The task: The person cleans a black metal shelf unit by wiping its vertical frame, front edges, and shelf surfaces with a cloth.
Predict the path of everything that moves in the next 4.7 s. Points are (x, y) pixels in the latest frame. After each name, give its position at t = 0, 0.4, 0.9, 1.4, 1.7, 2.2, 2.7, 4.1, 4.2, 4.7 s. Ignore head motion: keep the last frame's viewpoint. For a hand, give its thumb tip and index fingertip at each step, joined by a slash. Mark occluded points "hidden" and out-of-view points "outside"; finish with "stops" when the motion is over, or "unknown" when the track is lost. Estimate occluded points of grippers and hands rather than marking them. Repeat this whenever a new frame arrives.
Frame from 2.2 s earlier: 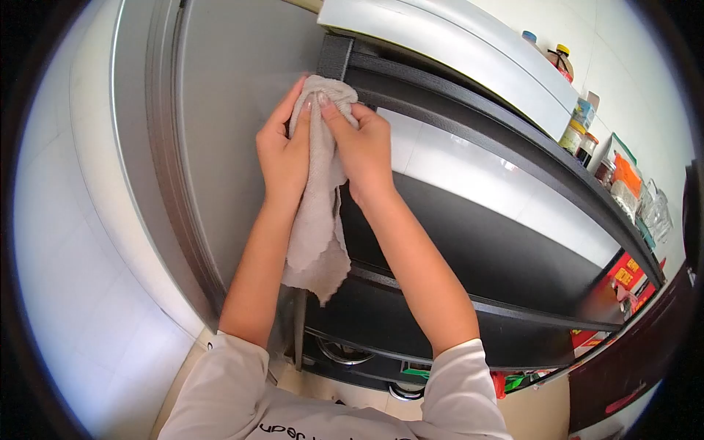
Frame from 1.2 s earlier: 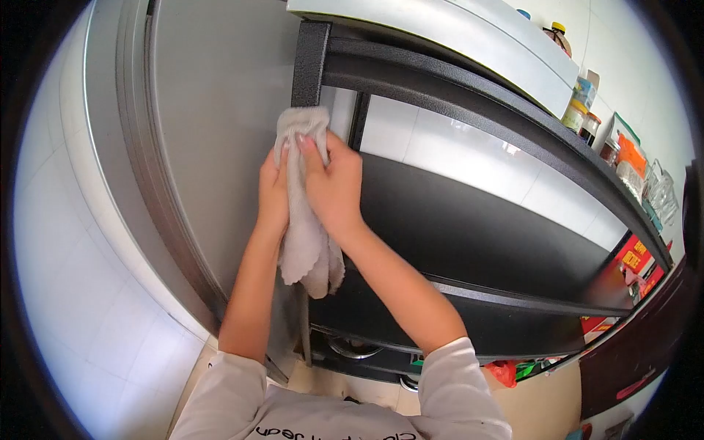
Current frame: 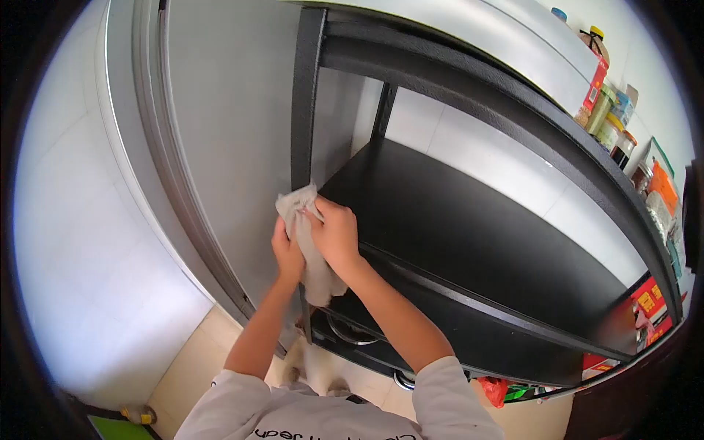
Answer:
light gray cleaning cloth: (310, 244) (295, 187) (299, 230) (293, 182) (297, 218) (301, 186) (298, 215) (301, 213) (302, 218) (298, 222)
left hand: (297, 219)/(295, 207) (290, 149)/(280, 129) (296, 220)/(291, 204) (287, 154)/(262, 128) (290, 209)/(282, 192) (289, 145)/(287, 126) (291, 211)/(287, 193) (292, 200)/(283, 182) (293, 213)/(285, 196) (292, 211)/(283, 195)
right hand: (306, 211)/(313, 208) (301, 138)/(311, 143) (298, 206)/(304, 200) (298, 138)/(308, 134) (301, 199)/(308, 192) (304, 137)/(318, 138) (302, 201)/(313, 199) (302, 180)/(316, 176) (301, 195)/(313, 191) (302, 199)/(312, 193)

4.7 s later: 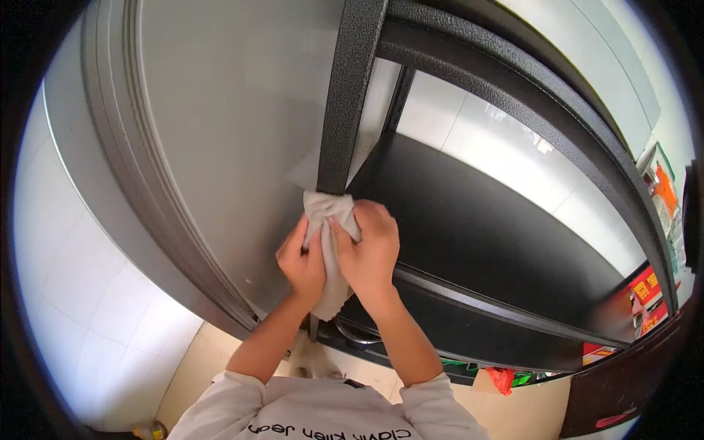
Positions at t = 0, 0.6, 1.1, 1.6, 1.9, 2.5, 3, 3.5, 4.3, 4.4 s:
light gray cleaning cloth: (329, 246) (335, 222) (333, 214) (332, 215) (336, 211) (326, 233) (328, 232) (324, 244) (329, 226) (330, 227)
left hand: (315, 230)/(304, 211) (316, 212)/(304, 187) (313, 217)/(308, 189) (320, 219)/(311, 190) (323, 210)/(311, 179) (319, 227)/(307, 200) (323, 222)/(308, 197) (317, 239)/(306, 217) (319, 204)/(304, 179) (323, 213)/(308, 188)
right hand: (336, 220)/(348, 212) (340, 234)/(376, 203) (310, 237)/(350, 194) (318, 238)/(344, 200) (325, 225)/(351, 187) (335, 215)/(348, 199) (335, 207)/(366, 181) (333, 228)/(351, 218) (344, 188)/(366, 181) (342, 199)/(361, 194)

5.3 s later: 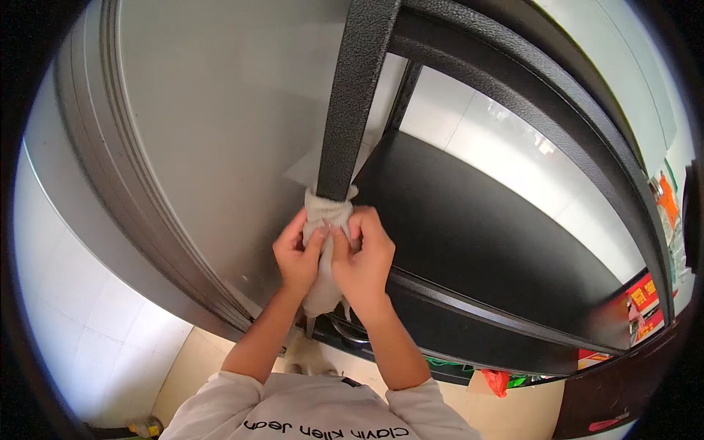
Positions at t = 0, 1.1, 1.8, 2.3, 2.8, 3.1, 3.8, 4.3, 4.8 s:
left hand: (321, 231)/(308, 205) (319, 222)/(304, 199) (319, 225)/(304, 201) (320, 231)/(307, 209) (317, 231)/(308, 212) (316, 230)/(309, 212) (322, 229)/(313, 211) (320, 227)/(312, 208) (316, 237)/(307, 221)
right hand: (337, 230)/(353, 234) (334, 215)/(352, 224) (337, 217)/(353, 229) (337, 234)/(351, 239) (335, 230)/(351, 239) (336, 234)/(351, 239) (339, 224)/(354, 229) (340, 228)/(356, 231) (335, 236)/(348, 238)

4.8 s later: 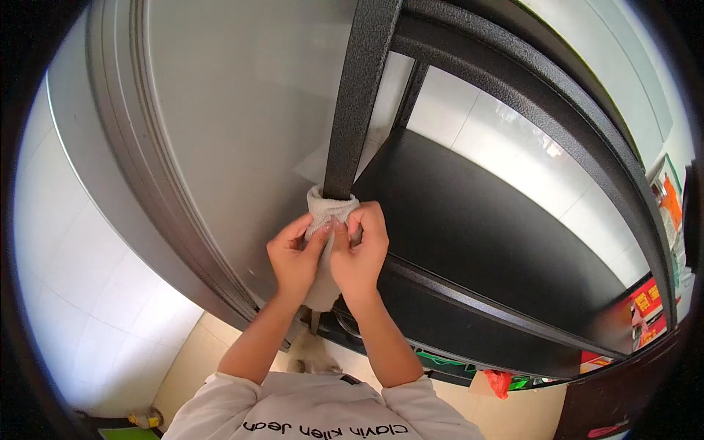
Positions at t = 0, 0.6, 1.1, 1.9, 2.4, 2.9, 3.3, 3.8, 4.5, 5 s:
light gray cleaning cloth: (328, 244) (326, 242) (323, 237) (332, 241) (327, 241) (329, 237) (325, 238) (321, 242) (359, 186) (358, 185)
left hand: (323, 228)/(316, 213) (321, 228)/(315, 212) (319, 226)/(313, 210) (324, 222)/(317, 207) (321, 223)/(315, 208) (322, 218)/(315, 203) (319, 220)/(316, 206) (314, 223)/(311, 210) (358, 90)/(347, 65) (353, 118)/(339, 96)
right hand: (341, 227)/(353, 228) (340, 225)/(351, 228) (336, 220)/(347, 225) (347, 221)/(360, 227) (338, 225)/(350, 227) (341, 219)/(356, 223) (338, 220)/(351, 225) (336, 218)/(350, 227) (384, 90)/(403, 116) (378, 125)/(399, 143)

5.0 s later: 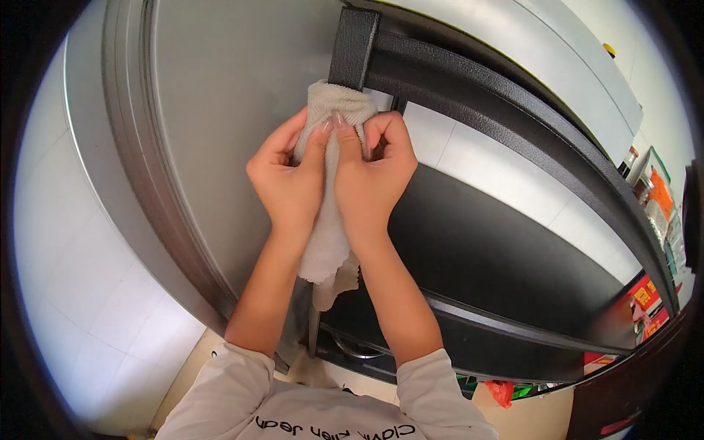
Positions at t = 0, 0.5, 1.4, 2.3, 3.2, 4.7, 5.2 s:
light gray cleaning cloth: (330, 189) (307, 200) (297, 220) (296, 237) (315, 262) (325, 257) (303, 217)
left hand: (323, 125)/(311, 106) (298, 162)/(285, 143) (290, 208)/(278, 191) (290, 232)/(279, 218) (298, 242)/(288, 221) (306, 250)/(289, 226) (293, 173)/(286, 155)
right hand: (348, 131)/(367, 146) (316, 157)/(338, 183) (304, 206)/(323, 228) (303, 233)/(318, 250) (218, 359)/(219, 350) (254, 333)/(266, 335) (310, 197)/(323, 202)

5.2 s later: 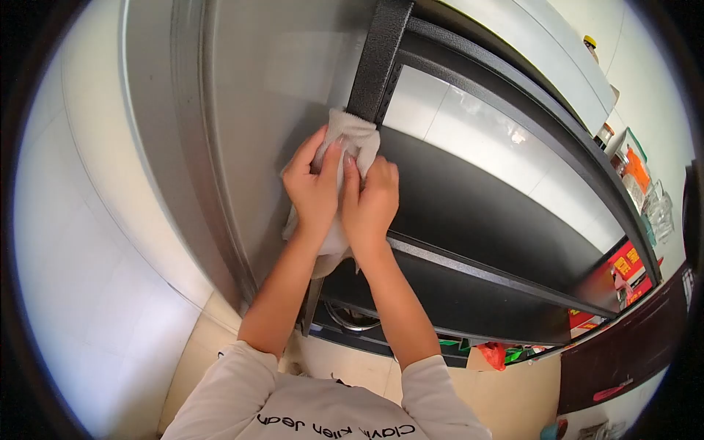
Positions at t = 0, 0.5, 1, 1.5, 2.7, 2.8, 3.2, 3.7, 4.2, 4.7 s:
light gray cleaning cloth: (342, 181) (342, 183) (447, 201) (420, 224) (384, 163) (389, 161) (398, 208) (450, 245) (439, 221) (442, 209)
left hand: (333, 143)/(323, 128) (329, 160)/(325, 147) (454, 198)/(462, 149) (419, 202)/(406, 181) (377, 139)/(368, 126) (382, 136)/(370, 124) (397, 178)/(382, 158) (458, 223)/(433, 196) (451, 195)/(426, 172) (455, 184)/(443, 180)
right hand: (349, 163)/(360, 168) (351, 174)/(356, 172) (483, 172)/(483, 163) (426, 217)/(430, 191) (384, 140)/(384, 126) (392, 142)/(394, 128) (410, 187)/(413, 169) (472, 233)/(472, 214) (464, 204)/(466, 189) (460, 193)/(459, 188)

